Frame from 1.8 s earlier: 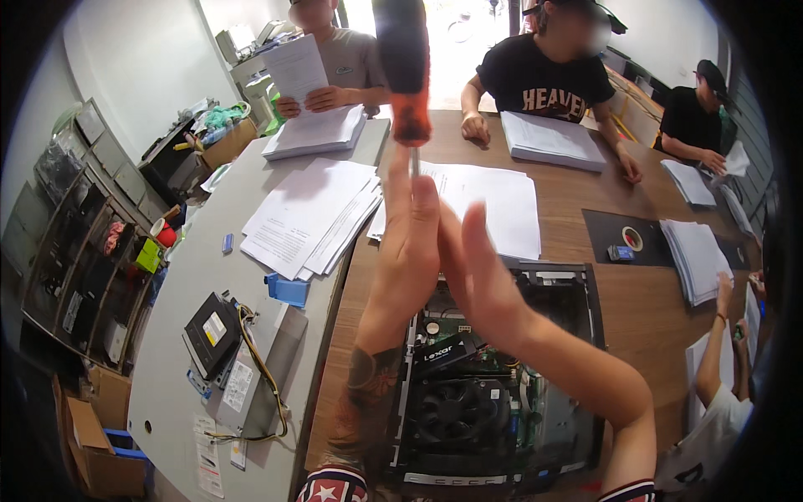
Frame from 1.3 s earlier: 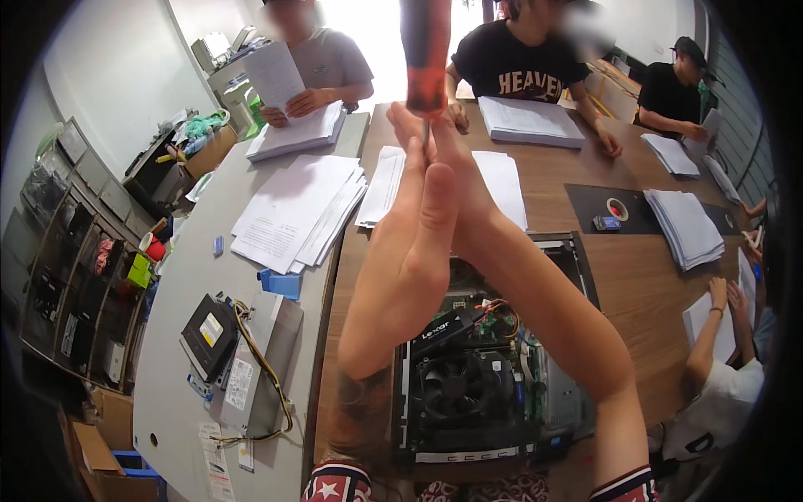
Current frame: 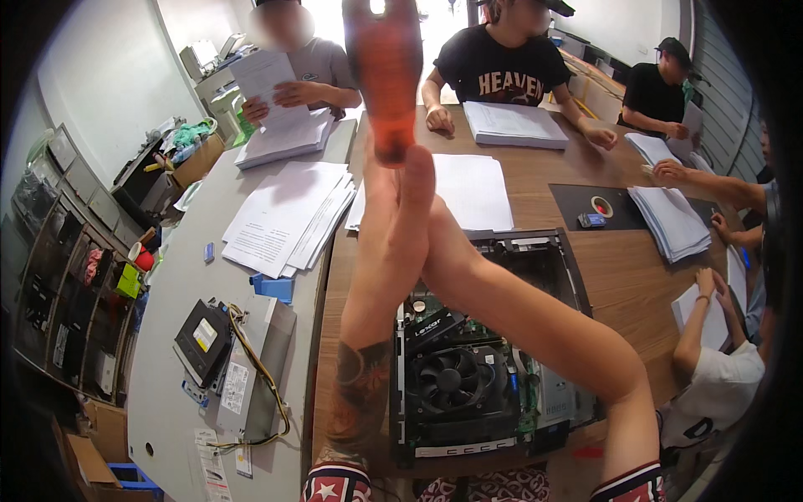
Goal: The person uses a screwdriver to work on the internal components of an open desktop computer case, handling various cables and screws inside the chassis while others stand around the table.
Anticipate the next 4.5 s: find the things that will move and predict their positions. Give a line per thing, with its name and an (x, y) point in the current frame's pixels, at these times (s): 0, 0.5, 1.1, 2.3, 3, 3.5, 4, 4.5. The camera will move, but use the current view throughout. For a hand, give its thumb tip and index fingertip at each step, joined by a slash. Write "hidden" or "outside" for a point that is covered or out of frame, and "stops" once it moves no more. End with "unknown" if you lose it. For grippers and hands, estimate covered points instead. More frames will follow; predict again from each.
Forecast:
long screwdriver with orange and black handle: (391, 161) (442, 152) (416, 151) (466, 137) (450, 175) (448, 171) (463, 163) (456, 167)
left hand: (418, 148)/(395, 126) (516, 196)/(413, 135) (439, 153)/(430, 126) (366, 141)/(396, 138) (375, 162)/(393, 167) (385, 172)/(398, 180) (354, 173)/(369, 183) (373, 180)/(385, 186)
right hand: (403, 145)/(371, 145) (437, 122)/(399, 127) (414, 124)/(387, 131) (438, 222)/(437, 220) (441, 220)/(440, 219) (435, 228)/(431, 225) (436, 229)/(432, 229) (426, 244)/(425, 237)

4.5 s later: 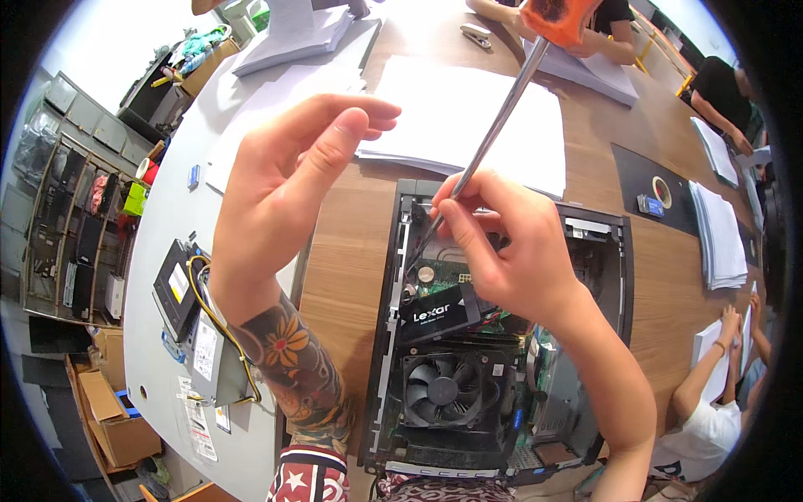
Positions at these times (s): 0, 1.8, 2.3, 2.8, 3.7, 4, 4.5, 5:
long screwdriver with orange and black handle: (512, 100) (541, 103) (541, 90) (534, 95) (523, 100) (536, 84) (498, 99) (499, 95)
left hand: (359, 109)/(387, 116) (373, 114)/(406, 120) (395, 120)/(425, 128) (419, 146)/(442, 139) (417, 142)/(434, 138) (412, 143)/(431, 140) (431, 174)/(450, 149) (476, 180)/(489, 149)
right hand: (446, 212)/(445, 200) (468, 204)/(474, 198) (468, 206)/(476, 198) (463, 210)/(476, 206) (460, 217)/(472, 207) (474, 205)/(483, 193) (462, 211)/(467, 198) (463, 213)/(469, 197)

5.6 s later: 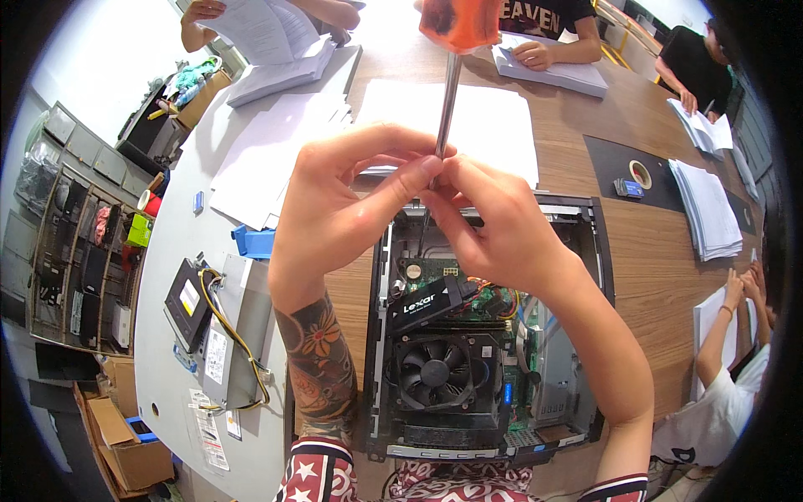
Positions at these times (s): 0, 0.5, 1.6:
long screwdriver with orange and black handle: (448, 103) (450, 104) (472, 89)
right hand: (434, 199)/(442, 189) (434, 198)/(442, 188) (437, 195)/(434, 174)

